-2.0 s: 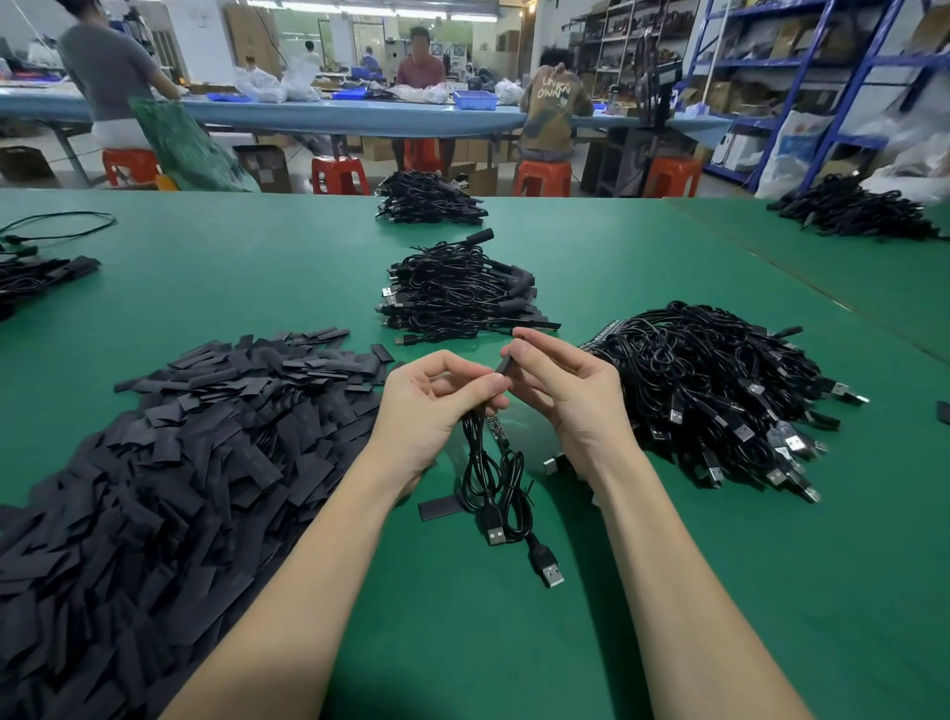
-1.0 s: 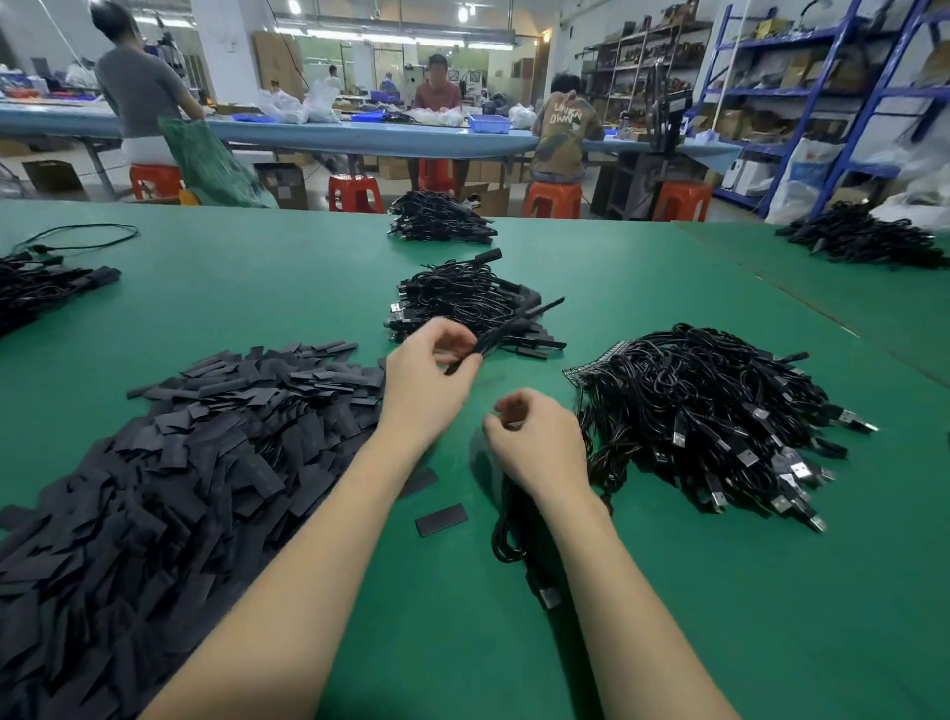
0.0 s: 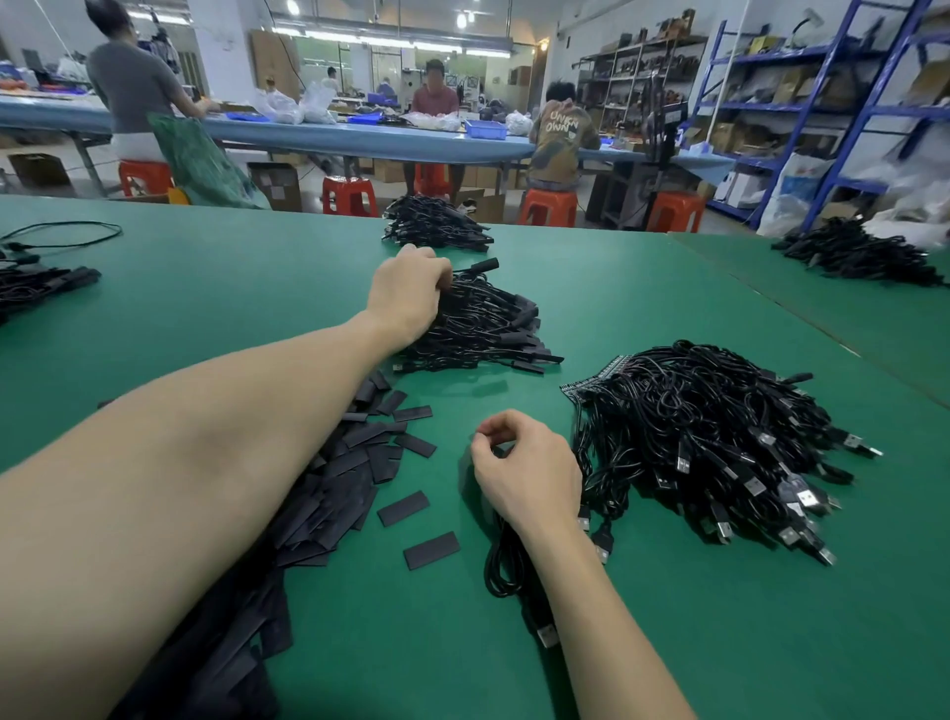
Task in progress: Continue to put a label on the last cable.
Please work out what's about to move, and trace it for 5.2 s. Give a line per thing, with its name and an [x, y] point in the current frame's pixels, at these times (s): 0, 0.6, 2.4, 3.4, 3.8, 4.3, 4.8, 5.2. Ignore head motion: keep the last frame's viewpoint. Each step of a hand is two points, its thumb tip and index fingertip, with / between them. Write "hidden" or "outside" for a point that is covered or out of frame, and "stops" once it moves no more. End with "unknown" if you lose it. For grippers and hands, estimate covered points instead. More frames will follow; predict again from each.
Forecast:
coiled black USB cable: [508, 560] [507, 546] [459, 537] [445, 498] [442, 502] [439, 515] [429, 516] [431, 477]
flat black label sleeve: hidden hidden hidden [512, 419] [535, 392] [551, 379] [535, 399] [532, 393]
left hand: [427, 280]/[443, 282] [471, 363]/[475, 362] [507, 446]/[514, 439] [478, 413]/[483, 402] [479, 415]/[489, 405] [495, 424]/[511, 414] [493, 434]/[510, 423] [498, 415]/[491, 415]
right hand: [481, 432]/[481, 433] [480, 474]/[501, 451] [424, 341]/[439, 376] [501, 423]/[523, 417] [525, 389]/[523, 380] [540, 381]/[538, 368] [529, 404]/[521, 388] [523, 397]/[516, 382]

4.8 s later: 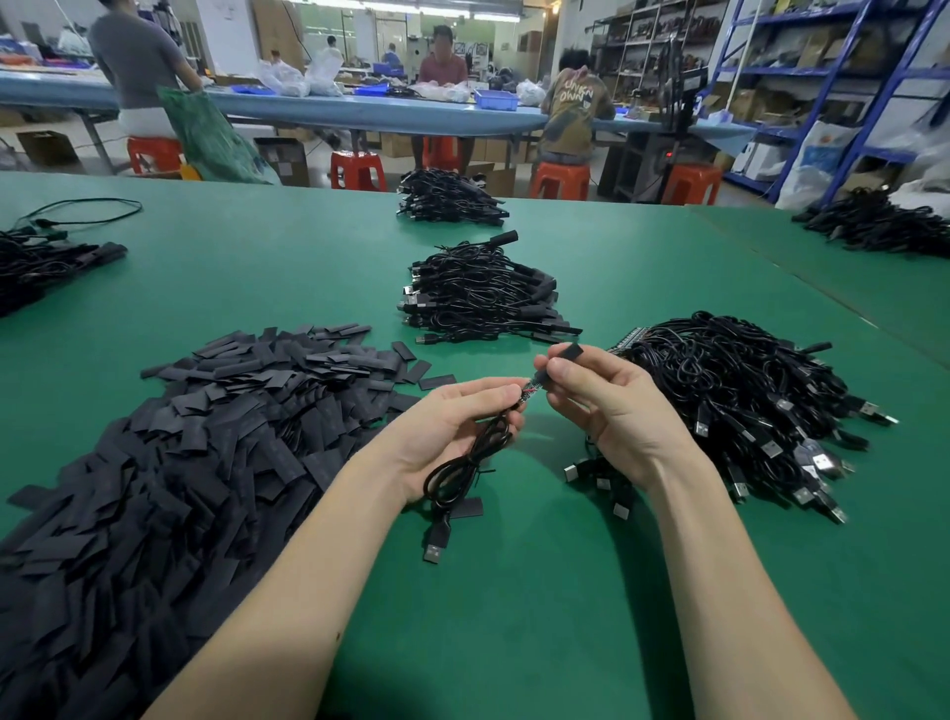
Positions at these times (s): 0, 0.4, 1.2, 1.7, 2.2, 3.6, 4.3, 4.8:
coiled black USB cable: [468, 465] [468, 431] [473, 426] [478, 426] [489, 426] [482, 427] [500, 428] [496, 425]
flat black label sleeve: [561, 362] [557, 358] [549, 360] [547, 358] [541, 363] [533, 366] [547, 361] [544, 357]
left hand: [519, 397]/[534, 388] [523, 379]/[517, 379] [528, 388]/[528, 381] [530, 387]/[525, 376] [533, 383]/[528, 376] [524, 384]/[519, 379] [534, 402]/[527, 383] [542, 396]/[524, 377]
right hand: [555, 367]/[546, 352] [549, 361]/[541, 348] [540, 358]/[532, 364] [535, 360]/[524, 362] [543, 349]/[542, 329] [534, 351]/[535, 333] [554, 347]/[556, 335] [551, 344]/[558, 333]

